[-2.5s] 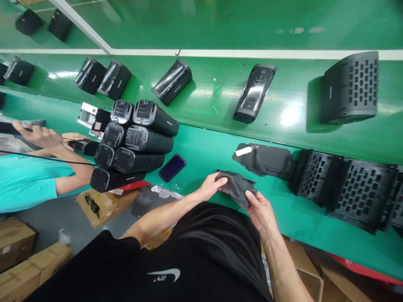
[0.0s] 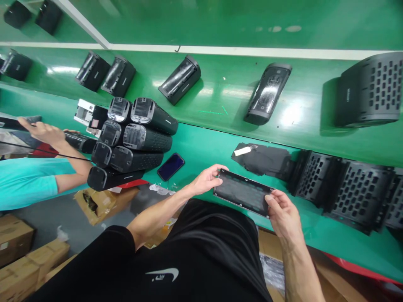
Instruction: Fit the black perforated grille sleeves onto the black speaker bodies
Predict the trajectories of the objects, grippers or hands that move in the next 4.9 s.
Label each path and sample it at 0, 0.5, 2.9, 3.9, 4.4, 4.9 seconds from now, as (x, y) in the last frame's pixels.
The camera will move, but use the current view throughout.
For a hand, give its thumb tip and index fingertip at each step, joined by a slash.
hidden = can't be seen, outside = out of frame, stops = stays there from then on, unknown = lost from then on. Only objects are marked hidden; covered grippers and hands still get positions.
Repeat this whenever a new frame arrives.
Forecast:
black perforated grille sleeve: (243, 192) (243, 191) (220, 147) hidden hidden hidden
black mesh fabric sheet: (243, 192) (243, 191) (220, 147) hidden hidden hidden
black speaker body: (268, 93) (268, 93) hidden (252, 173) (257, 163) (273, 195)
left hand: (223, 182)/(228, 170) (222, 174)/(227, 171) (203, 134)/(232, 136) (242, 156)/(256, 139) (244, 149)/(243, 133) (233, 164)/(250, 126)

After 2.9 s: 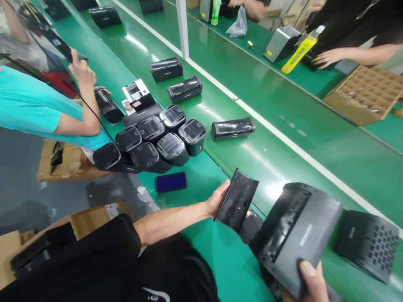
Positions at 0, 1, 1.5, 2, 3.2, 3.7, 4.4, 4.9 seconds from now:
black speaker body: hidden (269, 274) (288, 277) outside outside outside outside outside
left hand: (228, 179)/(251, 198) (264, 233)/(274, 218) (271, 230)/(264, 205) (264, 245)/(285, 215) (238, 230)/(246, 255) (214, 279)/(226, 233) (203, 282)/(221, 244) (207, 268)/(217, 240)

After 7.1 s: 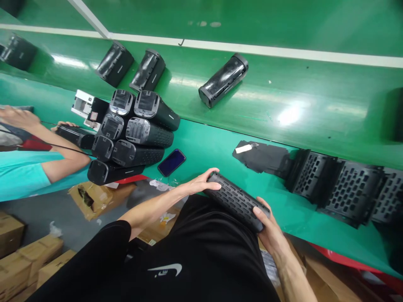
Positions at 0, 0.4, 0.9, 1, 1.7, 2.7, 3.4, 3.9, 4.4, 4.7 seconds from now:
black perforated grille sleeve: (237, 201) (235, 198) (232, 194) (232, 193) (235, 188) (242, 196) (240, 203) stops
black speaker body: (238, 200) (235, 197) (232, 194) (232, 193) (235, 188) (242, 196) (243, 203) stops
thin green stick: hidden hidden hidden hidden hidden (287, 231) (268, 230) (268, 227) (267, 227) (270, 230)
left hand: (221, 186)/(221, 172) (222, 190)/(219, 170) (218, 188)/(214, 169) (218, 187)/(214, 169) (218, 181)/(215, 167) (221, 188)/(217, 172) (223, 197)/(218, 176) stops
right hand: (255, 206)/(257, 197) (250, 209)/(255, 198) (254, 171)/(253, 172) (253, 160)/(251, 161) (256, 131)/(256, 128) (277, 226)/(275, 224) (262, 225)/(254, 215) stops

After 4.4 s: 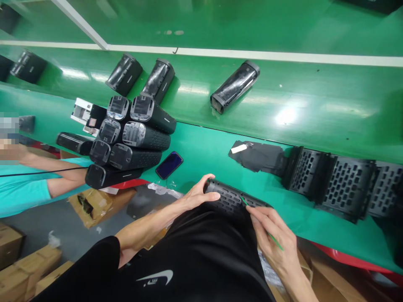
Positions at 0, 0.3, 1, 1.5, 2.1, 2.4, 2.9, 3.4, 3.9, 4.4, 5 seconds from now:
black perforated grille sleeve: (234, 202) (235, 202) (235, 201) (236, 203) (232, 201) (239, 202) (236, 201) (237, 202) (232, 194) (283, 140) (339, 79)
black speaker body: (237, 202) (237, 202) (236, 202) (237, 203) (235, 201) (239, 202) (238, 201) (238, 202) (232, 194) (254, 204) (326, 90)
thin green stick: (262, 224) (265, 227) (262, 223) (282, 237) (248, 210) (250, 211) (254, 215) (266, 217) (271, 208) hidden hidden
left hand: (219, 196)/(215, 177) (219, 195)/(216, 178) (220, 196)/(217, 177) (220, 195)/(217, 177) (220, 194)/(217, 177) (218, 193)/(214, 177) (222, 196)/(217, 177) (222, 196)/(217, 177) (213, 181)/(209, 176) (221, 191)/(242, 157) (222, 153)/(220, 156)
right hand: (256, 219)/(246, 211) (257, 221)/(249, 213) (254, 217)/(244, 209) (268, 220)/(259, 218) (246, 205)/(243, 205) (275, 218)/(275, 217) (251, 206)/(250, 207) (261, 207)/(260, 207) (268, 211)/(270, 209) (267, 206)/(242, 192) (308, 98)/(350, 88)

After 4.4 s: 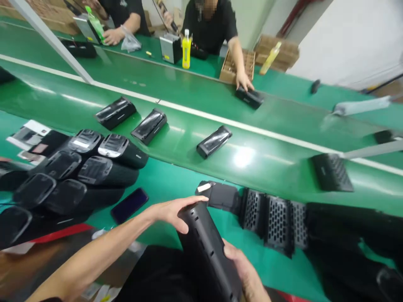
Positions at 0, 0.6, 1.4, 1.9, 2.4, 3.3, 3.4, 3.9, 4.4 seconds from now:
black perforated grille sleeve: (233, 186) (261, 146) (248, 143) (265, 150) stops
black speaker body: (208, 252) (256, 151) (243, 144) (261, 151) stops
black mesh fabric sheet: (220, 195) (220, 195) (220, 195) (220, 195) (220, 195) (223, 197) (224, 196) (221, 196) (210, 215)
left hand: (184, 239)/(205, 199) (189, 193)/(188, 195) (190, 187)/(190, 189) (198, 192)/(199, 193) (216, 207)/(213, 209) (202, 193)/(201, 190) (205, 192)/(204, 189) (203, 189)/(201, 185) (215, 208)/(214, 209)
right hand: (225, 252)/(205, 236) (250, 154)/(270, 151) (247, 152)/(251, 148) (269, 171)/(269, 175) (249, 228)/(248, 228) (211, 196)/(210, 197) (214, 196)/(212, 197) (224, 197)/(226, 202) (227, 216)/(223, 211)

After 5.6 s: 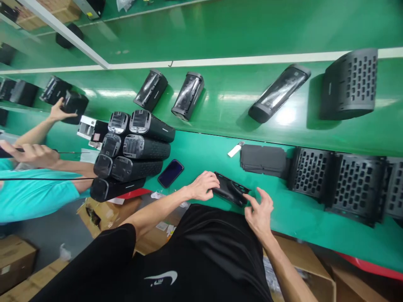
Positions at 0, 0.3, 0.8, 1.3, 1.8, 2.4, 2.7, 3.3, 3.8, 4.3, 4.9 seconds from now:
black perforated grille sleeve: (229, 190) (229, 190) (233, 190) (238, 187) (242, 197) (241, 196) (240, 196) (244, 195) (246, 195) (246, 194) (245, 192)
black mesh fabric sheet: (230, 190) (229, 190) (234, 190) (240, 188) (241, 199) (240, 198) (241, 196) (244, 195) (246, 195) (245, 194) (245, 191)
left hand: (211, 190)/(220, 189) (217, 176)/(218, 173) (223, 181)/(220, 172) (227, 179)/(225, 171) (229, 182)/(229, 177) (230, 178)/(225, 178) (228, 178)/(226, 178) (228, 179)/(230, 175) (224, 188)/(231, 170) stops
right hand: (249, 204)/(245, 195) (244, 192)/(249, 189) (254, 196)/(259, 187) (284, 216)/(277, 212) (265, 203)/(265, 207) (262, 199)/(258, 199) (263, 195)/(259, 198) (266, 195)/(265, 194) (267, 200)/(272, 199) (268, 198)/(271, 199) (268, 196)/(271, 197)

